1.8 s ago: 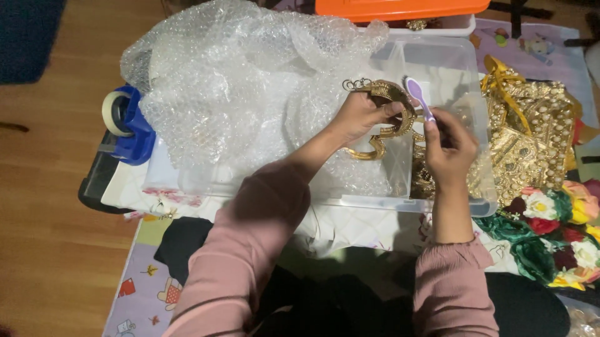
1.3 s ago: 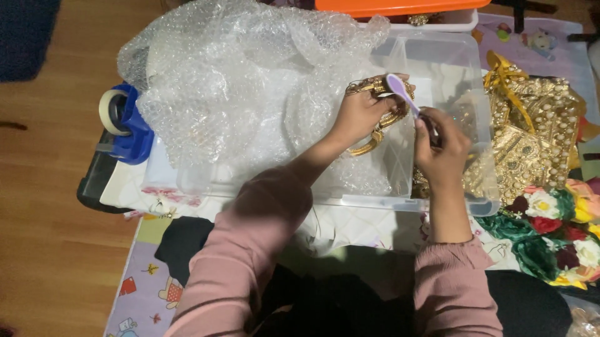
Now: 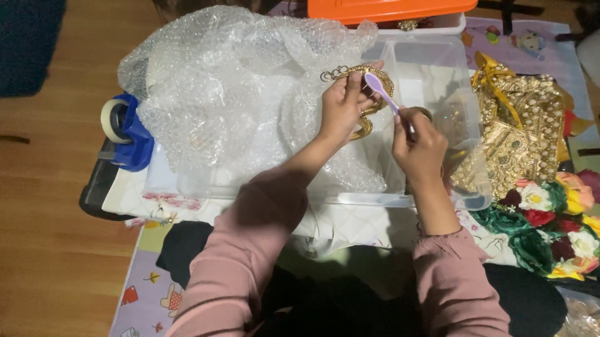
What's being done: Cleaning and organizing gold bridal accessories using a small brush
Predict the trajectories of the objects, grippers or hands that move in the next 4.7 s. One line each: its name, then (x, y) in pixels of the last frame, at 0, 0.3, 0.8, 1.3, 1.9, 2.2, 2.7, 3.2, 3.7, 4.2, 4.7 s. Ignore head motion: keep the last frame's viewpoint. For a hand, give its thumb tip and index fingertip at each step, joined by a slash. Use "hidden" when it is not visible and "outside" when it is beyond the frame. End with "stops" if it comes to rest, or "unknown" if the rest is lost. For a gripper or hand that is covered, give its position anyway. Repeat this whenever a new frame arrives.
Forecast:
curved gold ornament: (382, 94) (386, 94) (384, 93) (386, 93) (383, 93) (384, 93) (388, 105) (389, 114) (391, 121) (391, 127) (388, 132)
purple and white toothbrush: (393, 106) (399, 107) (394, 108) (388, 106) (394, 108) (394, 111) (431, 116) (419, 134) (435, 124) (433, 128) (429, 127)
left hand: (360, 70)/(370, 76) (363, 69)/(374, 77) (361, 68)/(372, 79) (366, 75)/(374, 80) (362, 69)/(373, 80) (355, 69)/(368, 84) (371, 79)/(379, 91) (385, 102)/(384, 111) (389, 106)/(390, 116) (392, 115)/(389, 125) (391, 143)/(396, 124)
right hand: (399, 115)/(401, 116) (402, 116)/(403, 114) (395, 119)/(397, 117) (394, 119)/(395, 116) (395, 122)/(398, 120) (395, 120)/(399, 117) (441, 111)/(431, 117) (443, 117)/(430, 133) (455, 115)/(441, 131) stops

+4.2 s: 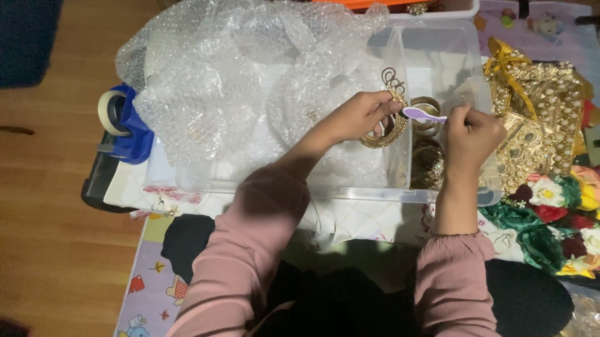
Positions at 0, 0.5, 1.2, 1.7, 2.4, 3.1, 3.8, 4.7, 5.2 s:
curved gold ornament: (396, 120) (393, 125) (390, 123) (389, 116) (387, 99) (383, 94) (379, 91) (387, 97) (387, 97)
purple and white toothbrush: (440, 120) (436, 119) (427, 120) (428, 122) (433, 115) (410, 125) (398, 127) (424, 120) (409, 129)
left hand: (397, 107)/(394, 118) (396, 137)/(401, 116) (397, 133)/(393, 118) (394, 104)/(383, 110) (383, 76)/(380, 81) (369, 64)/(370, 75) (356, 63)/(364, 69) (371, 68)/(375, 81) (370, 67)/(374, 82)
right hand: (465, 106)/(455, 119) (462, 107)/(451, 122) (453, 108)/(442, 125) (452, 109)/(440, 123) (448, 105)/(438, 133) (430, 109)/(426, 134) (428, 110)/(419, 125) (443, 103)/(435, 130) (437, 108)/(430, 135)

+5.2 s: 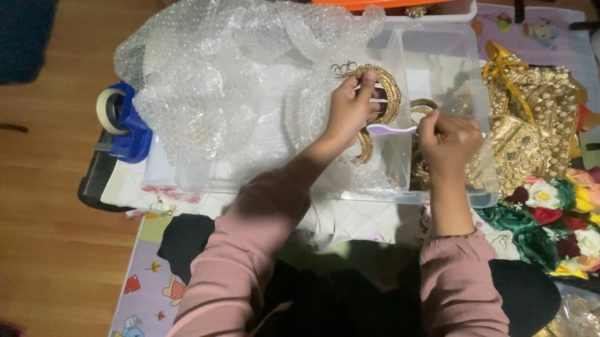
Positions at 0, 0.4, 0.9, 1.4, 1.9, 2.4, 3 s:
curved gold ornament: (389, 99) (391, 101) (405, 122) (394, 101) (385, 98) (383, 97) (388, 99)
purple and white toothbrush: (410, 131) (427, 126) (445, 115) (417, 131) (402, 134) (412, 128) (405, 134)
left hand: (372, 70)/(376, 85) (379, 79)/(382, 86) (400, 104)/(396, 112) (379, 81)/(381, 86) (357, 68)/(365, 78) (356, 64)/(367, 75) (365, 67)/(373, 78)
right hand: (437, 111)/(430, 137) (455, 110)/(439, 128) (468, 101)/(450, 117) (444, 115)/(436, 135) (430, 113)/(426, 140) (437, 114)/(431, 140) (427, 115)/(427, 142)

